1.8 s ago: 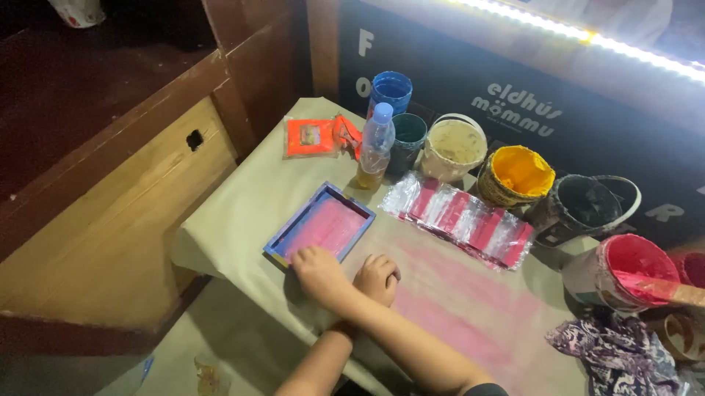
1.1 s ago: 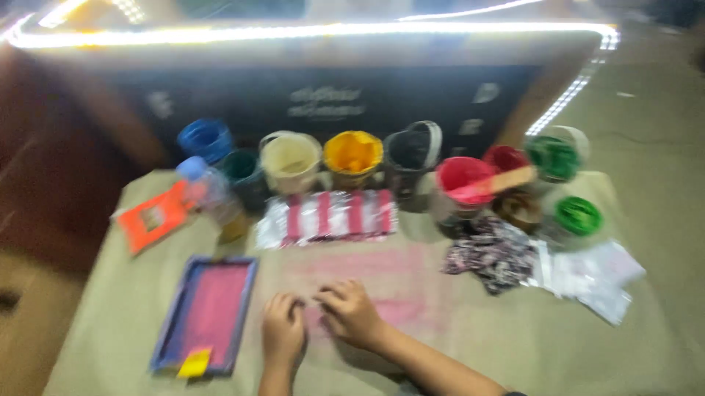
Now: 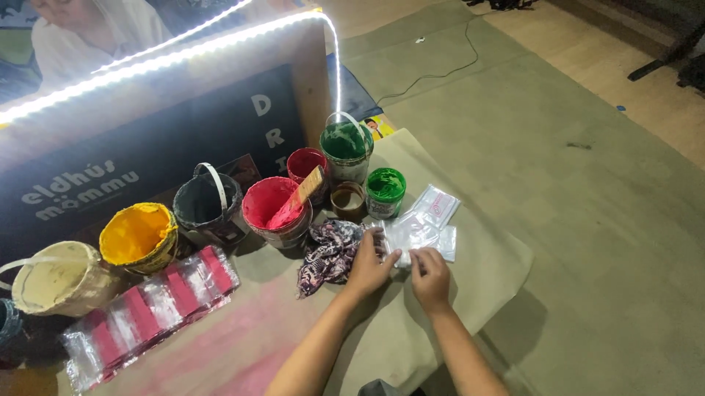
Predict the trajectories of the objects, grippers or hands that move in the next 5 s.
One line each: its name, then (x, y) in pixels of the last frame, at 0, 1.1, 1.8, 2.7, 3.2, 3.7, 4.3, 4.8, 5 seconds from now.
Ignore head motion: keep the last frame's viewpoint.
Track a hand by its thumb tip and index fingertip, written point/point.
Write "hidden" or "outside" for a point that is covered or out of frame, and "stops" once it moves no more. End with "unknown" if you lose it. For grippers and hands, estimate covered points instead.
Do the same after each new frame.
clear plastic bag: hidden (390, 248) (410, 273) (388, 288) (294, 346) (274, 364) (243, 377) stops
clear plastic bag: hidden hidden hidden hidden (329, 301) (353, 322) (365, 301) (408, 287) (408, 282)
left hand: (399, 252)/(381, 229) (385, 252)/(382, 242) (407, 268)/(413, 256) (378, 281)/(390, 268) (255, 367)/(258, 347) outside/(170, 385) (347, 349)/(340, 310) (363, 346)/(346, 299) (365, 335)/(350, 289)
right hand: (412, 252)/(410, 253) (387, 273)/(393, 242) (422, 262)/(407, 237) (367, 295)/(407, 270) (390, 288)/(377, 275) (339, 304)/(328, 288) (373, 301)/(372, 274) (426, 290)/(416, 268) (433, 288)/(418, 266)

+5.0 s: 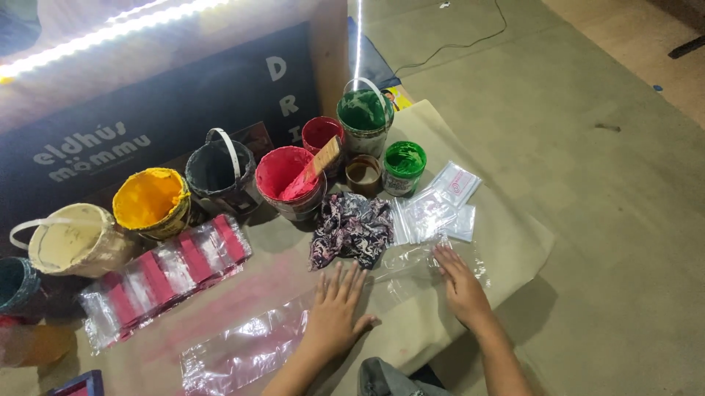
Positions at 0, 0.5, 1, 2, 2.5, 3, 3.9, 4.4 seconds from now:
clear plastic bag: (253, 348) (258, 337) (258, 337) (244, 350) (229, 341) (233, 337) (230, 343) (225, 348)
clear plastic bag: (427, 267) (441, 238) (430, 223) (420, 245) stops
patterned cloth rag: (351, 230) (351, 230) (351, 230) (351, 230) (351, 230) (362, 220) (368, 218) (368, 218)
left hand: (378, 316)/(365, 271) (434, 264)/(430, 231) (407, 229)/(417, 210) (198, 392)/(181, 366) (186, 389)/(174, 366) (178, 394)/(178, 371) outside/(169, 375) (175, 392)/(164, 374)
right hand: (447, 272)/(433, 249) (468, 236)/(461, 217) (436, 221)/(430, 208) (313, 316)/(298, 304) (299, 302)/(279, 291) (342, 257)/(333, 238) (312, 295)/(302, 279) (314, 287)/(304, 268)

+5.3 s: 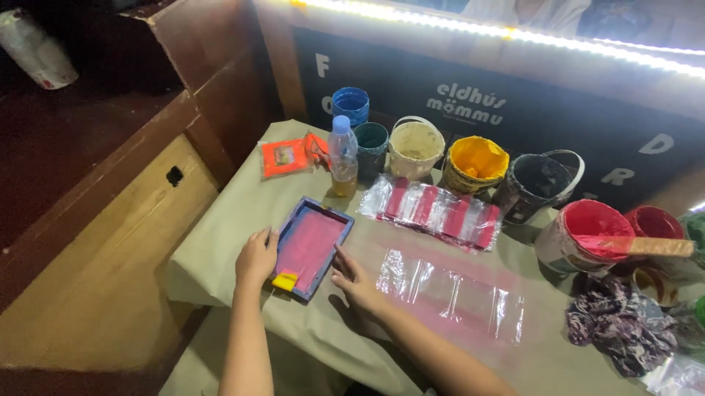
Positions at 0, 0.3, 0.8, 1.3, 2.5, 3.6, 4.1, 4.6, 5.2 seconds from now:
blue screen printing frame: (308, 249) (334, 252) (467, 303) (526, 327) (517, 320) (525, 322) (513, 319) stops
left hand: (277, 228)/(271, 230) (297, 242)/(296, 256) (433, 294)/(427, 280) (482, 324)/(476, 301) (471, 326)/(469, 298) (480, 343)/(477, 303) (471, 325)/(467, 300) stops
right hand: (328, 278)/(336, 244) (353, 286)/(365, 248) (494, 344)/(507, 315) (573, 358)/(582, 337) (562, 338)/(560, 318) (582, 343)/(584, 326) (567, 340)/(570, 320) (560, 337)/(563, 319) (545, 339)/(557, 319)

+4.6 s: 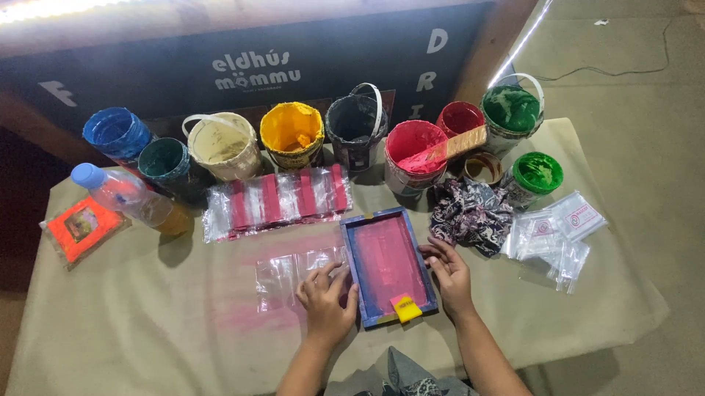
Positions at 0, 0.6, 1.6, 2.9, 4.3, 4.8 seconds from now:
left hand: (355, 288)/(349, 270) (358, 290)/(350, 268) (352, 287)/(348, 270) (355, 286)/(333, 262) (356, 287)/(351, 266) (355, 286)/(351, 266)
right hand: (432, 258)/(430, 238) (424, 265)/(426, 241) (425, 266)/(424, 244) (424, 263)/(422, 243) (456, 145)/(452, 139) (480, 140)/(475, 137)

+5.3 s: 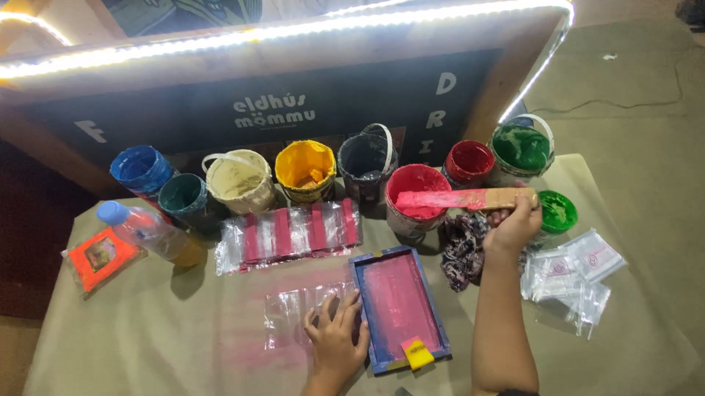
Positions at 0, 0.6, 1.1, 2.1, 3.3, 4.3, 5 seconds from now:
small yellow squeegee: (418, 352) (418, 352) (418, 352) (418, 352) (418, 352) (418, 352) (406, 301)
wooden paint stick: (467, 199) (472, 195) (464, 205) (433, 241) (483, 197) (449, 195) (449, 195)
right hand: (520, 195)/(514, 185) (530, 203)/(525, 193) (528, 198)/(515, 187) (458, 217)/(449, 208) (547, 206)/(540, 194) (442, 333)/(435, 319) (411, 304)/(403, 302)

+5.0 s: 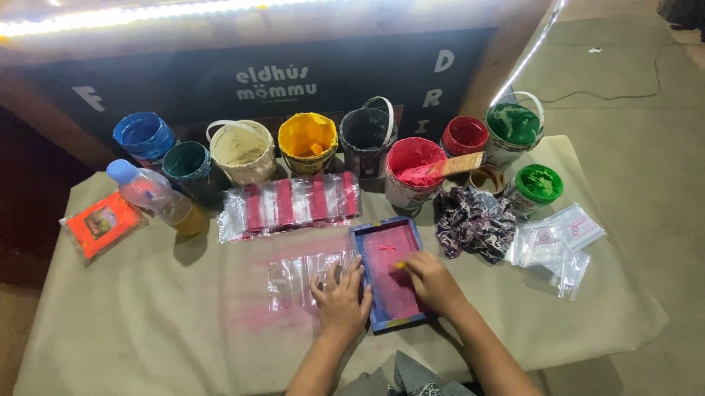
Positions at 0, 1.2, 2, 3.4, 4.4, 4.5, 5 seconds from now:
small yellow squeegee: (401, 266) (391, 241) (399, 238) (403, 300) (413, 306) (412, 287) (388, 256)
right hand: (406, 270)/(398, 268) (399, 242)/(388, 233) (408, 241)/(399, 230) (416, 302)/(401, 294) (422, 311)/(409, 300) (421, 292)/(411, 286) (395, 260)/(385, 251)

